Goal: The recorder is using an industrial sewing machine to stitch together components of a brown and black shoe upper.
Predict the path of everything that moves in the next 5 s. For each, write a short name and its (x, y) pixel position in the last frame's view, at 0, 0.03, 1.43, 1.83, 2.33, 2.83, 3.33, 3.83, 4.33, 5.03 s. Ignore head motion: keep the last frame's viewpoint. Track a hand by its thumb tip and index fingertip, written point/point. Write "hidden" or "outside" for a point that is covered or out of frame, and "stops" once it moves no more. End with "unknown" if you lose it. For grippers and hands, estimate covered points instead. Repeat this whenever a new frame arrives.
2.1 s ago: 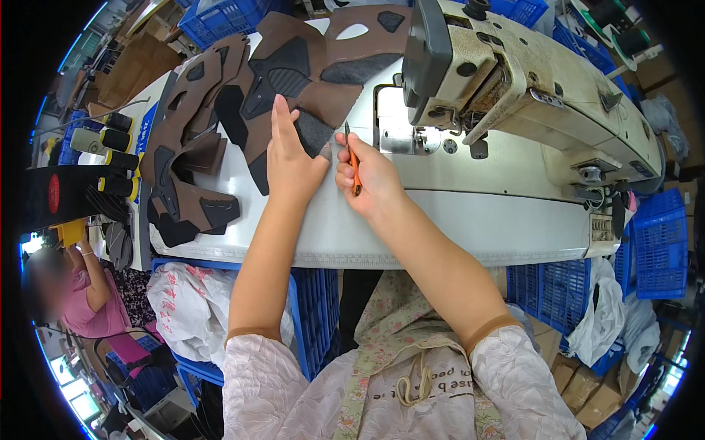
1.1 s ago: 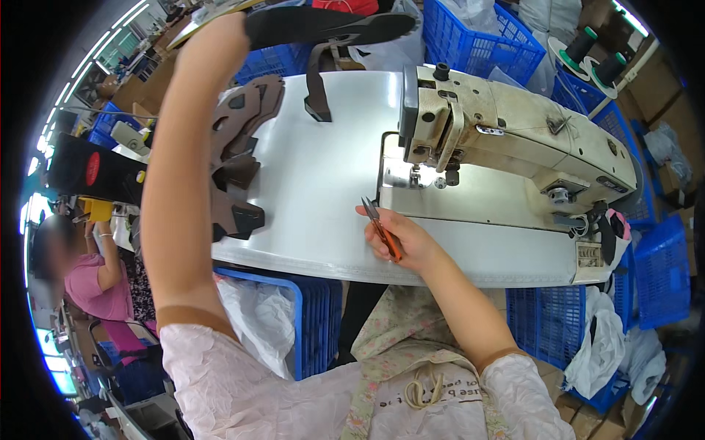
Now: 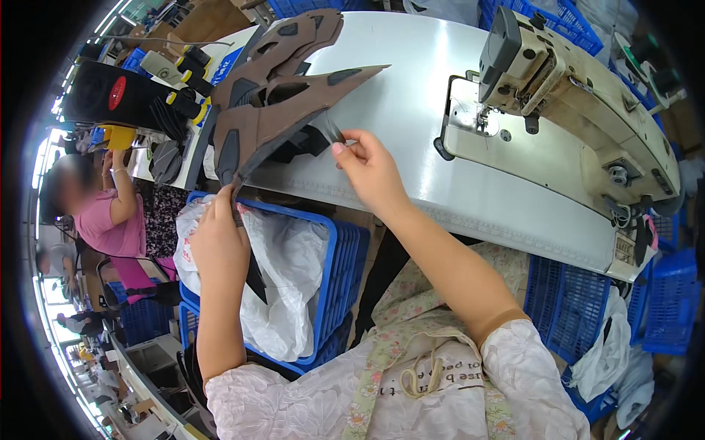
brown and black shoe upper: (256, 123) (255, 123) (256, 127) (258, 129) (229, 156) (221, 173) (222, 173) (224, 166) (125, 384) (211, 397)
orange thread snips: (339, 137) (342, 138) (343, 122) (331, 151) (322, 244) (284, 283) (272, 297) (319, 302) (363, 306) (358, 308)
left hand: (230, 214)/(229, 187) (230, 214)/(229, 188) (233, 226)/(234, 191) (236, 225)/(237, 191) (241, 173)/(241, 157) (229, 164)/(228, 151) (232, 165)/(230, 151) (233, 161)/(231, 146) (87, 386)/(87, 378) (217, 404)/(219, 401)
right hand: (336, 148)/(340, 141) (336, 147)/(341, 141) (346, 132)/(352, 119) (347, 159)/(349, 149) (332, 250)/(318, 225) (306, 280)/(285, 274) (302, 287)/(275, 288) (319, 316)/(290, 317) (370, 307)/(350, 297) (365, 311)/(346, 302)

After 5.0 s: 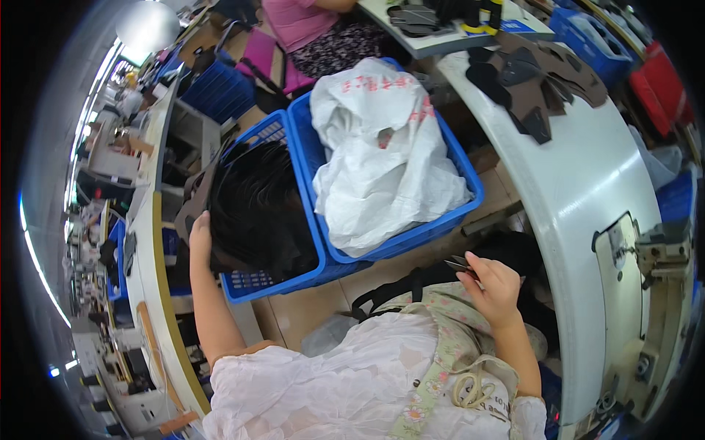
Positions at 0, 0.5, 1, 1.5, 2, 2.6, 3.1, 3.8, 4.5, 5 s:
brown and black shoe upper: (209, 203) (229, 189) hidden hidden hidden hidden hidden hidden hidden hidden
orange thread snips: (465, 267) (543, 265) (553, 214) (487, 285) (587, 414) (585, 421) stops
brown and black shoe upper: (520, 68) (520, 68) (542, 64) (564, 88) (548, 168) (563, 173) (566, 174) (564, 312) (558, 290) (558, 298)
black curved patch piece: hidden hidden hidden hidden (599, 432) (602, 425) (596, 426) (590, 394) (601, 368) (598, 368)
left hand: (205, 213)/(207, 213) (344, 94)/(342, 71) (546, 48)/(537, 44) (561, 64)/(571, 57) (549, 174)/(561, 170) (560, 180)/(572, 178) (564, 185)/(574, 179) (589, 291)/(602, 282) (594, 239)/(605, 225) (549, 208)/(586, 217)
right hand: (459, 275)/(467, 254) (529, 268)/(550, 252) (551, 220)/(560, 201) (491, 297)/(491, 273) (585, 414)/(594, 409) (595, 424)/(603, 426) (596, 416)/(601, 422) (551, 408)/(570, 370) (591, 371)/(581, 345) (592, 370)/(583, 346)

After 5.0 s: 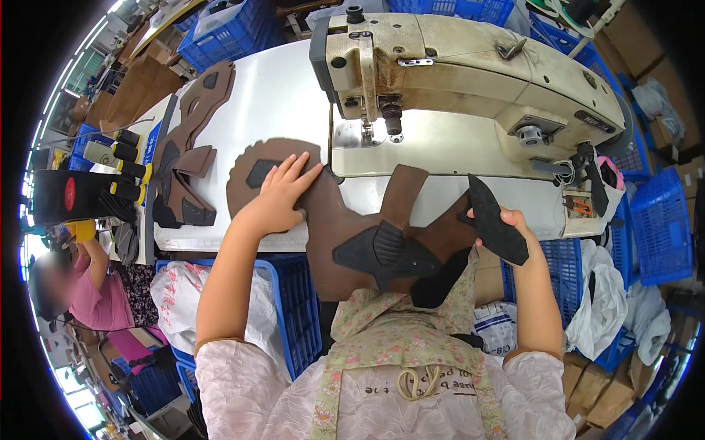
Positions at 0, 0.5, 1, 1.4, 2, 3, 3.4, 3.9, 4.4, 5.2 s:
brown and black shoe upper: (380, 244) (401, 251) (423, 245) (423, 246) (407, 237) stops
black curved patch piece: (495, 222) (513, 230) (534, 231) (527, 228) (451, 218) (385, 153) (384, 152) (381, 145) (377, 143) (385, 144)
left hand: (292, 210)/(319, 163) (312, 219)/(353, 183) (335, 202)/(379, 181) (332, 200)/(374, 165) (339, 188)/(366, 163) (343, 198)/(370, 159) (345, 199)/(372, 160) (340, 182)/(373, 147) (340, 182)/(374, 147) (345, 178)/(372, 149)
right hand: (504, 211)/(472, 205) (523, 222)/(493, 212) (543, 220)/(516, 208) (531, 219)/(509, 211) (438, 242)/(453, 196) (393, 177)/(392, 157) (393, 177)/(393, 158) (394, 168)/(394, 150) (393, 168)/(393, 151) (387, 169)/(391, 148)

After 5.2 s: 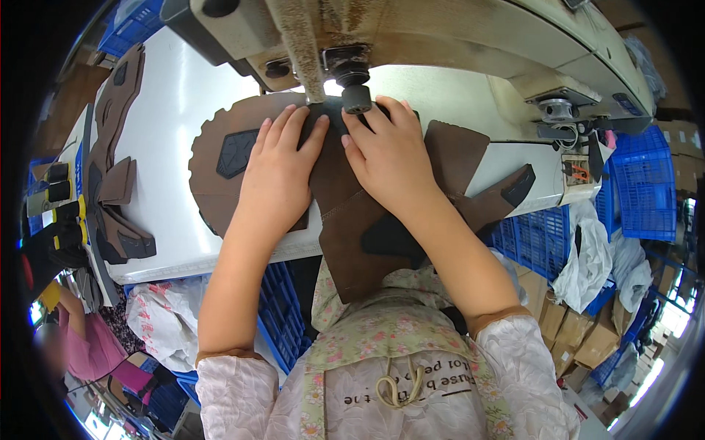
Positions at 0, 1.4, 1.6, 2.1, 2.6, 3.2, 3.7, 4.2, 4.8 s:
brown and black shoe upper: (386, 228) (388, 224) (387, 222) (386, 221) (374, 214) (362, 212) (327, 207) (316, 203) (306, 190)
black curved patch piece: (344, 115) (345, 117) (345, 112) (357, 111) (352, 110) (349, 108) (344, 102) (340, 93) (326, 104)
left hand: (294, 162)/(325, 116) (286, 165)/(314, 124) (282, 166)/(311, 122) (282, 166)/(310, 126) (270, 142)/(296, 111) (306, 150)/(298, 110) (281, 126)/(288, 91) (278, 119)/(286, 85) (271, 121)/(269, 95)
right hand: (348, 141)/(350, 112) (363, 147)/(353, 123) (365, 146)/(354, 122) (379, 154)/(354, 132) (368, 145)/(352, 123) (373, 150)/(352, 131) (342, 158)/(329, 130) (332, 150)/(326, 122) (600, 156)/(606, 150)

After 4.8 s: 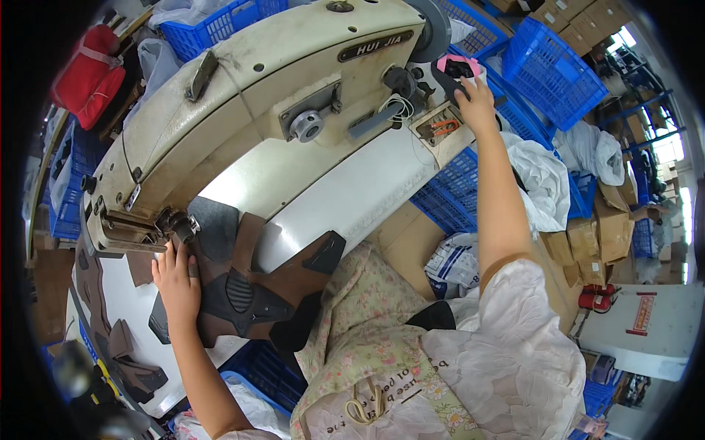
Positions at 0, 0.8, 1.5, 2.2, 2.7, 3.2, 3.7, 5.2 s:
brown and black shoe upper: (239, 291) (243, 296) (247, 295) (249, 295) (258, 280) (253, 260) (248, 251) (228, 275)
black curved patch piece: (216, 225) (225, 222) (231, 223) (231, 221) (227, 211) (222, 201) stops
left hand: (188, 258)/(179, 242) (201, 268)/(191, 247) (210, 283)/(199, 259) (212, 281)/(202, 255) (217, 273)/(200, 252) (212, 256)/(195, 240) (207, 248)/(191, 232) (196, 247)/(187, 225)
right hand: (457, 90)/(460, 81) (226, 273)/(228, 262) (237, 274)/(231, 251) (234, 273)/(223, 255) (238, 258)/(227, 244) (230, 234)/(223, 226) (225, 226)/(215, 219) (219, 257)/(231, 238)

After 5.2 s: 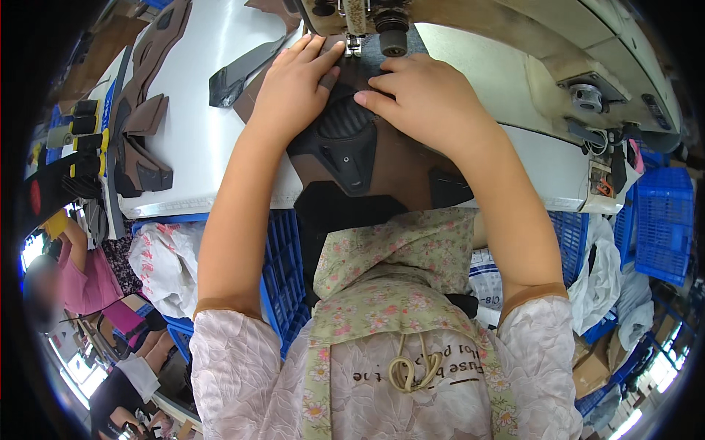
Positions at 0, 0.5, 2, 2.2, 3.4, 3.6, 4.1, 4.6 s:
brown and black shoe upper: (346, 123) (340, 124) (343, 106) (320, 104) (280, 87) (279, 84) (279, 78) (281, 69)
black curved patch piece: (383, 51) (398, 49) (408, 40) (413, 42) (419, 41) (420, 40) (422, 39) (418, 33)
left hand: (330, 69)/(340, 41) (332, 69)/(332, 42) (332, 64)/(324, 43) (325, 68)/(322, 48) (330, 110)/(355, 80) (329, 110)/(356, 81) (330, 103)/(359, 79) (341, 84)/(360, 67)
right hand: (362, 99)/(385, 93) (364, 103)/(387, 94) (359, 80)/(380, 75) (353, 93)/(374, 77) (396, 87)/(374, 70) (397, 87)/(375, 70) (404, 83)/(378, 66) (404, 71)/(379, 54)

